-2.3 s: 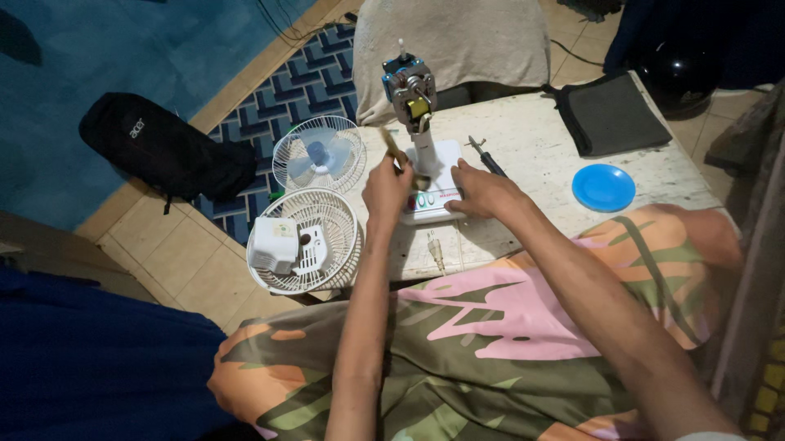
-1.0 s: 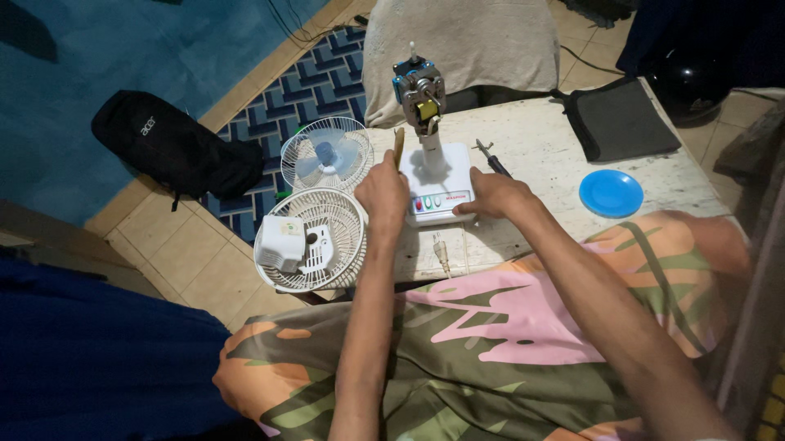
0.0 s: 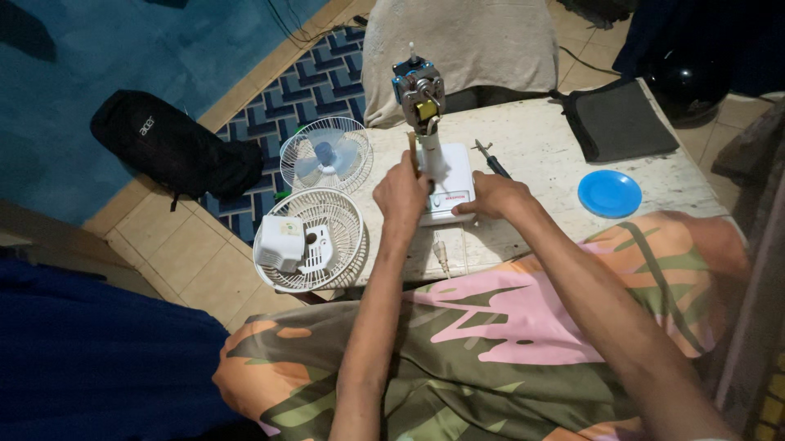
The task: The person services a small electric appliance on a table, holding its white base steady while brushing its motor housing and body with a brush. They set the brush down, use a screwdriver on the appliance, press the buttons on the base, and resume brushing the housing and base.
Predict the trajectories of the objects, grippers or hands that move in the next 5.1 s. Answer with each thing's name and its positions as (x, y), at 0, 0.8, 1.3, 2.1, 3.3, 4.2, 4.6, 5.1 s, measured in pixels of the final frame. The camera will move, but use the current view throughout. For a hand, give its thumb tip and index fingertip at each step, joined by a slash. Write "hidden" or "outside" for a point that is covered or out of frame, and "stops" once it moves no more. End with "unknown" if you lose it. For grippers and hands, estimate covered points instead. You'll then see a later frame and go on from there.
wooden-handled paintbrush: (416, 165) (390, 167) (437, 168) (459, 161) (443, 180) (428, 177) (413, 176) (410, 159)
left hand: (422, 175)/(411, 161) (390, 185)/(386, 176) (454, 177)/(439, 178) (402, 163)/(400, 150) (398, 195)/(404, 174) (396, 192)/(404, 172) stops
right hand: (454, 215)/(478, 188) (455, 214)/(476, 188) (461, 213)/(478, 190) (452, 151)/(462, 163) (432, 167)/(442, 181) (418, 172)/(430, 182) (399, 171)/(418, 170) (394, 152)/(407, 150)

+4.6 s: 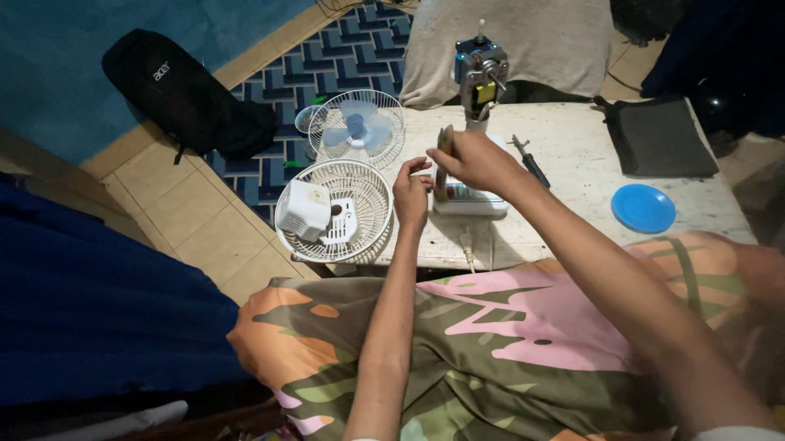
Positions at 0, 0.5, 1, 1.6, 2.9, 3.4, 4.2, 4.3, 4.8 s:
wooden-handled paintbrush: (443, 163) (440, 145) (430, 130) (458, 156) (533, 131) (535, 137) (526, 131) (525, 141) (525, 141)
left hand: (418, 174)/(426, 155) (419, 172)/(425, 154) (423, 173)/(430, 156) (425, 174)/(431, 157) (440, 174)/(436, 159) stops
right hand: (429, 156)/(448, 157) (425, 135)/(438, 136) (419, 117)/(425, 111) (448, 145)/(464, 152) (531, 112)/(535, 133) (531, 116)/(531, 137) (518, 122)/(520, 139) (511, 138)/(519, 160) (516, 128)/(522, 147)

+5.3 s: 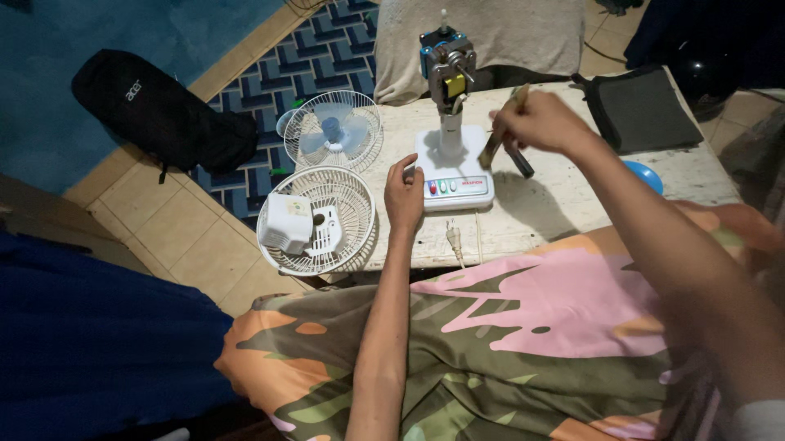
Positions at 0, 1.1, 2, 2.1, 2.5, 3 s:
wooden-handled paintbrush: (503, 126) (502, 152) (504, 150) (505, 149) (507, 142) (504, 137)
right hand: (492, 112)/(501, 133) (486, 138)/(499, 160) (490, 135)/(504, 158) (491, 134)/(505, 157) (492, 126)/(505, 149) (492, 123)/(502, 146)

